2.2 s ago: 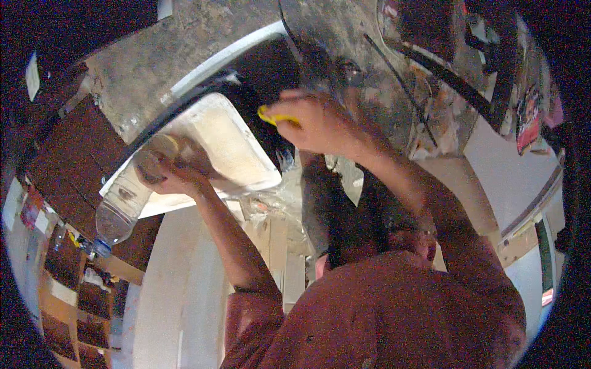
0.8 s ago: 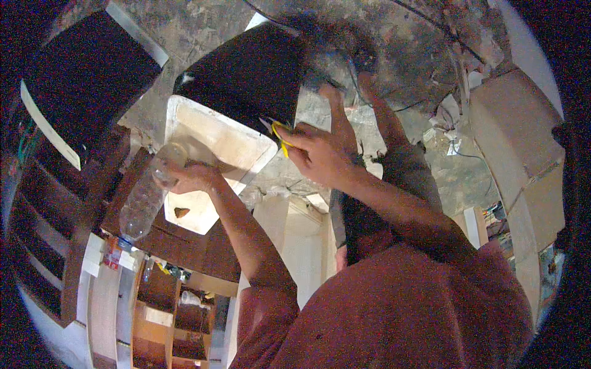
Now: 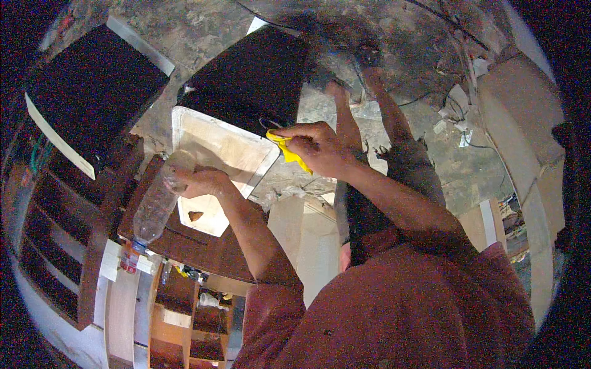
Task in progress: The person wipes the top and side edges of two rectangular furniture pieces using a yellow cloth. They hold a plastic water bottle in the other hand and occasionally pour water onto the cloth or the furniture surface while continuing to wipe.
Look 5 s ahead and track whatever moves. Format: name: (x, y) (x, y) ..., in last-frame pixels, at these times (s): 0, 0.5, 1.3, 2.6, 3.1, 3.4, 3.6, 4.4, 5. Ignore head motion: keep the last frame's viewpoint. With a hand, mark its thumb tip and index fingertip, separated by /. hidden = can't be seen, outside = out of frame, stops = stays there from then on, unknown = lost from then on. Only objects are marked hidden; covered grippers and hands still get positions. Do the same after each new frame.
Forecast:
yellow cloth: (288, 150) (256, 124) (392, 88) (281, 138) (257, 102) (318, 179) (297, 116) (311, 138) (313, 138)
clear plastic water bottle: (160, 200) (161, 203) (163, 200) (163, 201) (161, 201) (162, 201) (159, 200) (153, 194) (151, 188)
left hand: (173, 165)/(162, 172) (174, 167)/(166, 172) (179, 160)/(168, 169) (179, 166)/(168, 174) (172, 168)/(167, 172) (176, 164)/(166, 172) (177, 162)/(167, 171) (174, 154)/(164, 162) (177, 148)/(165, 157)
right hand: (289, 147)/(275, 140) (279, 141)/(256, 127) (391, 91)/(387, 71) (284, 139)/(273, 130) (268, 115)/(253, 102) (320, 169)/(308, 158) (301, 121)/(296, 107) (303, 133)/(306, 123) (305, 135)/(312, 126)

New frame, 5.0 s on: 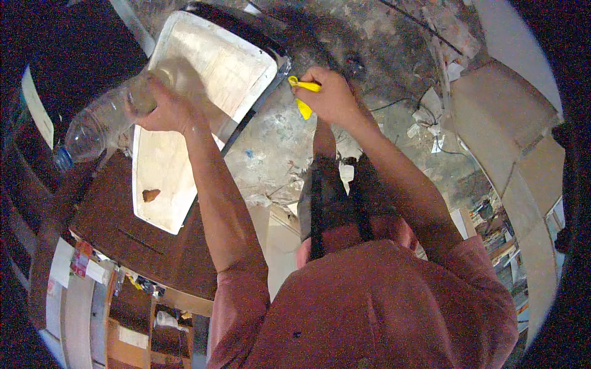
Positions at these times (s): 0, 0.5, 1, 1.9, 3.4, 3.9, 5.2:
yellow cloth: (304, 93) (291, 56) (297, 64) (305, 100) (483, 148) (451, 166) (469, 278)
clear plastic water bottle: (105, 123) (104, 119) (104, 116) (105, 116) (404, 204) (403, 215) (403, 247)
blue bottle cap: hidden hidden hidden hidden hidden (378, 217) (349, 259)
left hand: (151, 74)/(133, 91) (149, 77)/(130, 92) (149, 75)/(130, 92) (155, 72)/(133, 88) (418, 212)/(400, 199) (404, 222)/(384, 215) (380, 252)/(362, 262)
right hand: (295, 88)/(303, 81) (299, 62)/(287, 53) (303, 73)/(291, 63) (303, 96)/(298, 88) (479, 155)/(487, 137) (461, 166)/(463, 148) (469, 276)/(470, 280)

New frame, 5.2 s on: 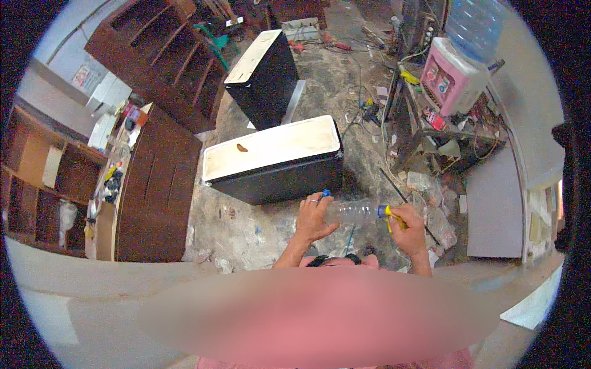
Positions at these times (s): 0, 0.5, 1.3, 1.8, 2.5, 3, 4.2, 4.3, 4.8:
yellow cloth: (393, 218) (376, 237) (341, 235) (368, 241) (362, 264) (342, 183) (338, 162) (332, 164) (328, 165)
clear plastic water bottle: (352, 211) (332, 209) (308, 221) (309, 219) (257, 193) (290, 118) (281, 120) (282, 120) (286, 119)
blue bottle cap: (326, 193) (306, 184) (290, 202) (300, 210) hidden hidden hidden hidden hidden
left hand: (335, 223)/(330, 198) (309, 216)/(310, 191) (291, 230)/(293, 208) (303, 237)/(303, 213) (272, 204)/(263, 192) (303, 134)/(296, 122) (300, 136)/(291, 125) (301, 135)/(292, 124) (304, 133)/(295, 121)
right hand: (393, 219)/(392, 210) (370, 224)/(366, 216) (336, 230)/(333, 224) (384, 224)/(384, 217) (369, 253)/(370, 255) (340, 182)/(342, 180) (335, 170)/(337, 161) (331, 170)/(333, 161) (328, 172)/(330, 162)

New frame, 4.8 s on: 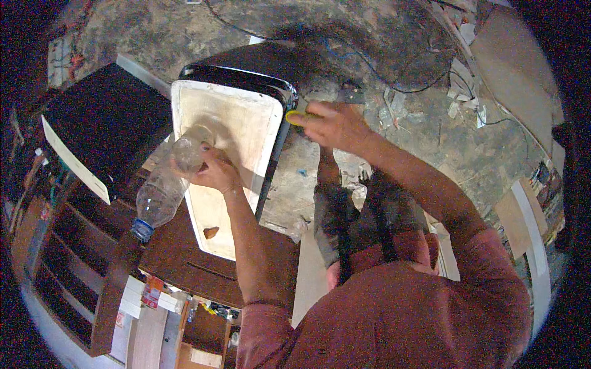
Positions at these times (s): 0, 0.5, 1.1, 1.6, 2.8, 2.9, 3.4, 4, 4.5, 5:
yellow cloth: (295, 116) (298, 97) (298, 105) (296, 103) (289, 101) (289, 106) (305, 107) (295, 113) (320, 119) (296, 92)
right hand: (310, 124)/(292, 112) (312, 120)/(296, 109) (310, 111)/(295, 99) (304, 128)/(292, 111) (293, 120)/(284, 101) (293, 122)/(283, 102) (296, 117)/(284, 103) (298, 122)/(284, 105) (320, 100)/(305, 101) (298, 90)/(289, 82)

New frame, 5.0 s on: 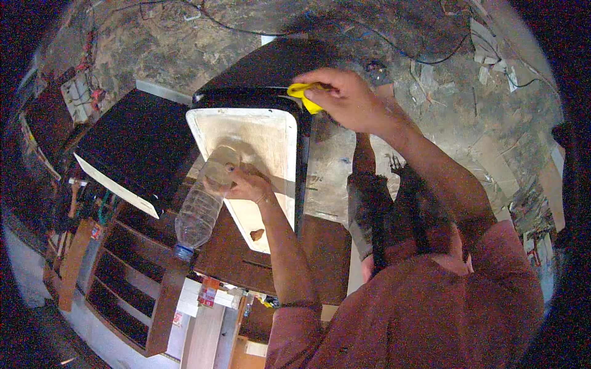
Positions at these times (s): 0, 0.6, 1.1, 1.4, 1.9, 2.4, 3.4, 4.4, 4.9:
yellow cloth: (307, 95) (297, 117) (328, 143) (315, 135) (326, 101) (306, 91) (306, 95) (287, 78) (285, 66)
clear plastic water bottle: (204, 202) (203, 204) (202, 202) (200, 203) (200, 202) (201, 203) (199, 204) (204, 203) (233, 184)
left hand: (228, 163)/(201, 174) (227, 164)/(203, 173) (225, 163)/(200, 174) (226, 163)/(201, 174) (225, 164)/(202, 173) (226, 162)/(204, 172) (222, 164)/(201, 173) (227, 163)/(206, 174) (247, 148)/(218, 159)
right hand: (308, 93)/(298, 87) (304, 121)/(288, 112) (314, 159)/(302, 153) (309, 117)/(305, 109) (308, 132)/(306, 122) (298, 89)/(298, 85) (288, 93)/(287, 87) (272, 89)/(270, 84) (275, 77)/(275, 70)

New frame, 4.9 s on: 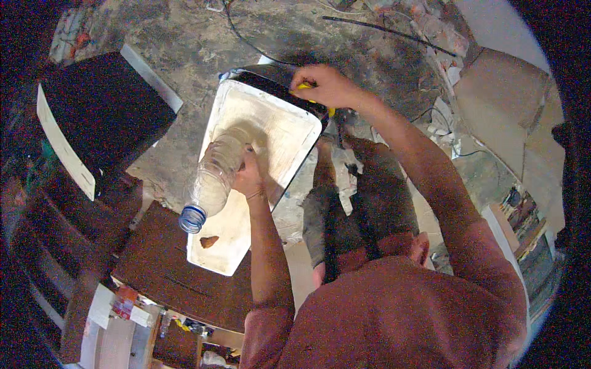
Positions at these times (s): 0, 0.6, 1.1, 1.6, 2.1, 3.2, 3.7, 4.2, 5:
yellow cloth: (308, 90) (330, 109) (330, 107) (279, 82) (261, 74) (246, 67) (233, 69) (222, 92) (263, 82)
clear plastic water bottle: (215, 178) (226, 194) (228, 194) (233, 195) (240, 194) (249, 192) (248, 194) (246, 196) (253, 197)
left hand: (242, 147)/(208, 149) (251, 153)/(213, 160) (255, 152)/(214, 159) (259, 150)/(219, 157) (262, 148)/(223, 155) (266, 143)/(227, 151) (266, 144)/(228, 153) (267, 148)/(227, 154) (271, 149)/(226, 153)
right hand: (298, 96)/(298, 90) (324, 118)/(325, 111) (319, 115)/(320, 110) (272, 90)/(275, 85) (259, 83)/(262, 79) (242, 81)/(242, 75) (235, 88)/(233, 82) (235, 100)/(226, 96) (263, 81)/(249, 85)

